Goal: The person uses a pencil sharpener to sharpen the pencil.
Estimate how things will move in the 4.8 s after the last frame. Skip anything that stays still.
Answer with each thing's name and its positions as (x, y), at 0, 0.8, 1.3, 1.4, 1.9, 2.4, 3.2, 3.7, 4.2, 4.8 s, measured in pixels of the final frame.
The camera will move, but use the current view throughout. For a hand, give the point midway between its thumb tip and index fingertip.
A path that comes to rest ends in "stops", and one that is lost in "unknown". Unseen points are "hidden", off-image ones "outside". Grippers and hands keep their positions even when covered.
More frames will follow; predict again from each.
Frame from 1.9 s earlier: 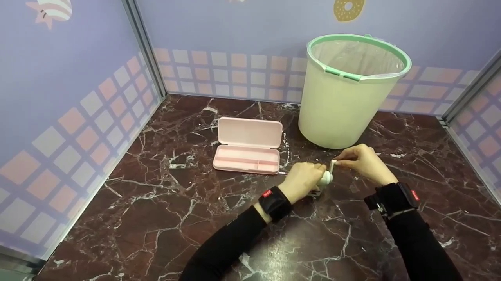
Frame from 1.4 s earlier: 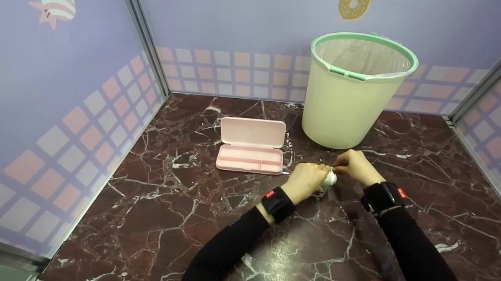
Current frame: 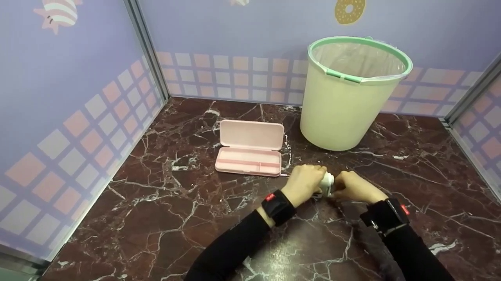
white pencil sharpener crank handle: (330, 191) (333, 192) (334, 190) (334, 190) (336, 184) (336, 174) (333, 167) (331, 174) (333, 180) (330, 191)
right hand: (330, 193) (333, 197) (335, 193) (335, 192) (335, 184) (335, 171) (331, 163) (329, 176) (329, 185) (331, 196)

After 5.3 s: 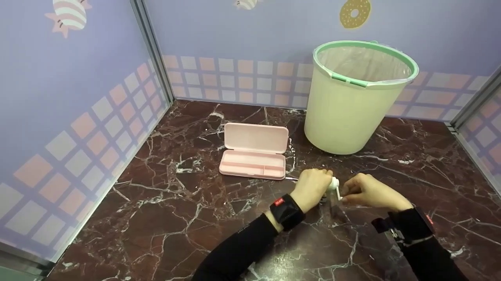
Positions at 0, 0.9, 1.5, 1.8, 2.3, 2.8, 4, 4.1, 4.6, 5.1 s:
white pencil sharpener crank handle: (338, 194) (341, 187) (340, 174) (337, 169) (336, 171) (336, 177) (335, 194) (335, 194) (337, 193) (342, 189)
right hand: (339, 200) (340, 187) (341, 170) (337, 163) (334, 166) (333, 177) (334, 199) (334, 199) (338, 199) (341, 189)

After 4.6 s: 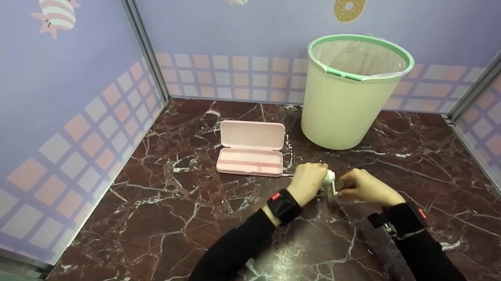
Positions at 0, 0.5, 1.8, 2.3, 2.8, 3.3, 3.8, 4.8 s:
white pencil sharpener crank handle: (334, 189) (339, 184) (335, 165) (333, 168) (335, 174) (335, 174) (335, 175) (340, 179)
right hand: (335, 194) (338, 184) (335, 160) (331, 165) (331, 176) (330, 177) (330, 178) (339, 180)

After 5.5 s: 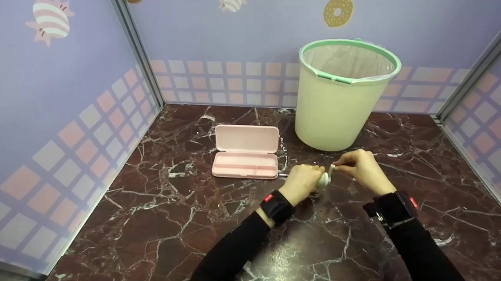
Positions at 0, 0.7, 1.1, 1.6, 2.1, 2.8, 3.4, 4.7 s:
white pencil sharpener crank handle: (331, 169) (327, 174) (330, 181) (327, 191) (330, 189) (333, 175) (328, 167) (328, 191)
right hand: (330, 165) (325, 173) (326, 184) (327, 195) (332, 193) (332, 173) (327, 164) (331, 196)

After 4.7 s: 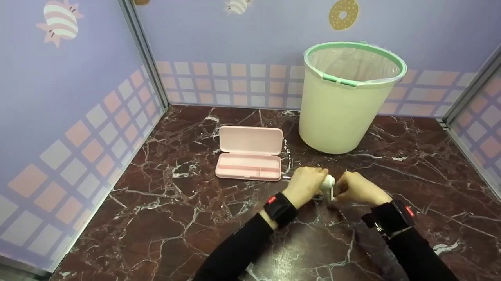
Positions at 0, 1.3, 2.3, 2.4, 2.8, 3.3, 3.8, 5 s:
white pencil sharpener crank handle: (332, 194) (336, 187) (332, 169) (332, 169) (330, 176) (334, 179) (331, 191) (336, 179)
right hand: (334, 199) (336, 188) (332, 165) (331, 165) (329, 174) (332, 182) (332, 194) (335, 178)

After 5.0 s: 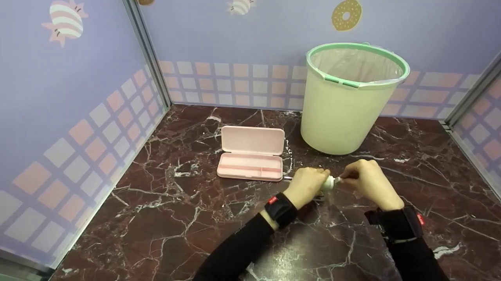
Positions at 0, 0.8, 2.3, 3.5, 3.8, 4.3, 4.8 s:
white pencil sharpener crank handle: (337, 180) (334, 170) (334, 192) (335, 170) (332, 171) (334, 178) (334, 186)
right hand: (336, 178) (334, 165) (337, 198) (335, 165) (333, 167) (332, 180) (332, 189)

